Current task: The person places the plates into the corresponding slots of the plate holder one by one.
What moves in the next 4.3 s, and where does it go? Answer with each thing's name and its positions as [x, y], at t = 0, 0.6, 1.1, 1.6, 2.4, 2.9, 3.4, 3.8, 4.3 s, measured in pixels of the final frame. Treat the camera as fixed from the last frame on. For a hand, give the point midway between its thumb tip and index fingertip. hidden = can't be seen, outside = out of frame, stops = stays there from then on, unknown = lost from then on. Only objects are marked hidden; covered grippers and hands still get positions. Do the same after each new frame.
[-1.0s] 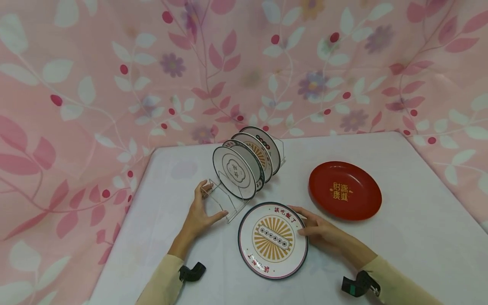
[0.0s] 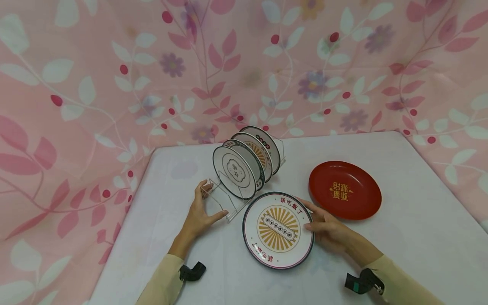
white plate with yellow sunburst and red lettering: [278, 230] [283, 220] [286, 218] [292, 208] [300, 181] [306, 163] [313, 132] [309, 120] [299, 113]
right hand: [298, 213] [305, 206] [307, 202] [315, 195] [327, 171] [335, 153] [342, 124] [336, 110] [318, 99]

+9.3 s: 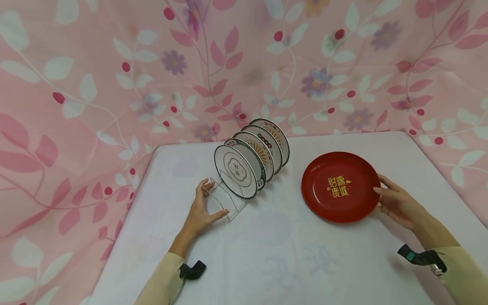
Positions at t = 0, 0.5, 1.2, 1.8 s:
red plate with gold characters: [341, 187] [345, 178] [333, 137] [300, 118]
right hand: [374, 181] [379, 171] [364, 125] [321, 101]

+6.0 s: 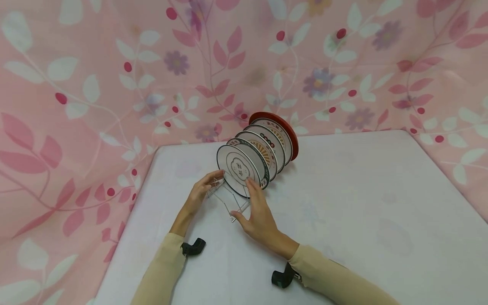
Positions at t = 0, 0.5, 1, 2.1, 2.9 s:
red plate with gold characters: [278, 133] [278, 132] [275, 129] [270, 125] [269, 125]
wire plate rack with plates: [246, 177] [246, 176] [252, 178] [275, 180] [276, 179]
left hand: [214, 178] [214, 178] [226, 185] [267, 203] [267, 203]
right hand: [236, 198] [231, 196] [247, 198] [291, 204] [291, 205]

